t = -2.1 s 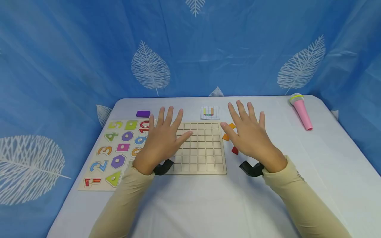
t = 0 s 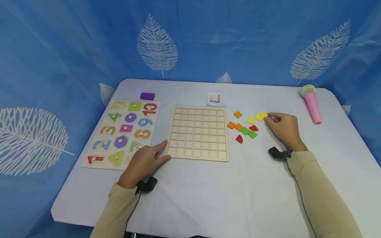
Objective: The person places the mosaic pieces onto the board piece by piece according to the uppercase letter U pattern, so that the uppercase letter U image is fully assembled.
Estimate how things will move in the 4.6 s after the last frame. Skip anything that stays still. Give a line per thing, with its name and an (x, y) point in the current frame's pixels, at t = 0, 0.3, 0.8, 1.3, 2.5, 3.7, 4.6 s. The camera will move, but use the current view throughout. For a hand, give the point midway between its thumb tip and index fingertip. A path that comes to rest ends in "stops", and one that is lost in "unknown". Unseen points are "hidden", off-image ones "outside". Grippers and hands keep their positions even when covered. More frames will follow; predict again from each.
yellow square tile: (263, 114) (264, 115) (265, 115) (262, 112) (219, 108) (186, 116) (184, 118)
right hand: (269, 117) (269, 118) (270, 117) (266, 114) (223, 109) (190, 117) (187, 119)

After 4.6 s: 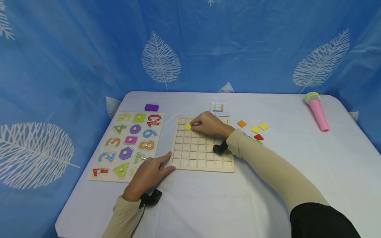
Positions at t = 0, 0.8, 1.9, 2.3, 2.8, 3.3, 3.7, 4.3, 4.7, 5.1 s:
yellow square tile: (264, 126) (264, 126) (264, 126) (264, 126) (265, 126) (264, 126) (264, 126) (264, 126) (262, 125) (252, 124)
right hand: (191, 128) (199, 123) (265, 127) (270, 126) (270, 128) (269, 129) (269, 129) (268, 129) (266, 127) (256, 126)

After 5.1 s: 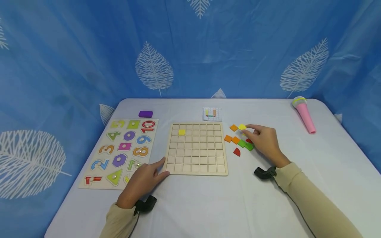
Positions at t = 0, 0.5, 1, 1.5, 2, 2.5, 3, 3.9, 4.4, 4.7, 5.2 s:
yellow square tile: (242, 127) (227, 127) (216, 126) (202, 126) (186, 133) (181, 136) stops
right hand: (246, 129) (231, 129) (218, 128) (205, 128) (188, 134) (183, 137) (183, 138) (184, 138) (190, 137) (204, 137) (235, 133)

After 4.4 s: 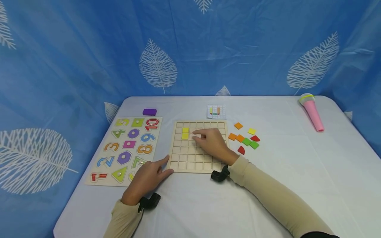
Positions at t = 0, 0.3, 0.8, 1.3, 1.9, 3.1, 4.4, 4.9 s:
yellow square tile: (252, 131) (252, 131) (252, 131) (252, 131) (252, 131) (252, 131) (240, 133) (223, 135)
right hand: (194, 136) (208, 135) (239, 132) (256, 130) (256, 131) (255, 133) (243, 135) (225, 137)

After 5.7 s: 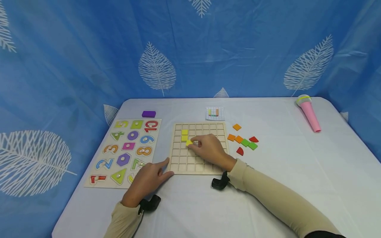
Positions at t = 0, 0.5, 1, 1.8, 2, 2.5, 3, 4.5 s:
right hand: (190, 144) (185, 145) (185, 145) (189, 146) (193, 147) (206, 149) (226, 151) (258, 140)

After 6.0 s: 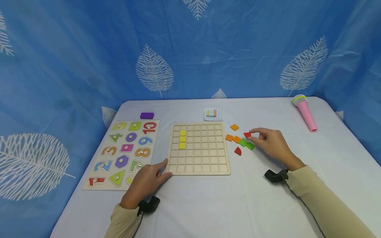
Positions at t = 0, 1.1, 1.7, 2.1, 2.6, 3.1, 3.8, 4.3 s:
red quarter-circle tile: (248, 135) (205, 147) (187, 152) (182, 151) stops
right hand: (251, 137) (207, 150) (188, 154) (183, 154) (182, 154) (182, 154) (184, 153) (193, 153)

